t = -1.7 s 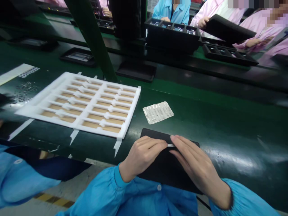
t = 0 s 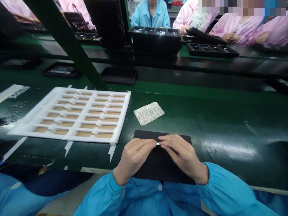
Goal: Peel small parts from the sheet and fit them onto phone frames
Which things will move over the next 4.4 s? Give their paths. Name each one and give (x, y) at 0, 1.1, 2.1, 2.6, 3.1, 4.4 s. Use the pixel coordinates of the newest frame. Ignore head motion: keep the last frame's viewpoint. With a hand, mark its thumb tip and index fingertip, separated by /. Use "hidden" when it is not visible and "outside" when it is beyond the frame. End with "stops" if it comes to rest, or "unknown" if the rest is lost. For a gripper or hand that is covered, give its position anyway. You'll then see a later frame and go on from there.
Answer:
thin phone frame: (158, 144) (159, 144) (35, 142) (36, 131) (39, 129) hidden
left hand: (151, 146)/(157, 145) (151, 146)/(157, 145) (24, 140)/(27, 136) (25, 127)/(27, 126) (46, 111)/(51, 108) (169, 120)/(171, 117)
right hand: (165, 146)/(159, 144) (166, 148)/(158, 145) (179, 137)/(177, 135) (178, 138)/(176, 136) (177, 139)/(174, 137) (241, 122)/(263, 123)

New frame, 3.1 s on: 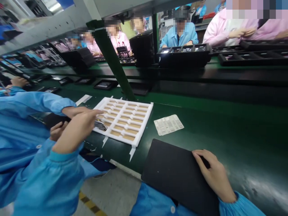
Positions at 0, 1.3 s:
left hand: (102, 114)/(104, 112) (188, 134)/(191, 131)
right hand: (196, 156)/(193, 154) outside

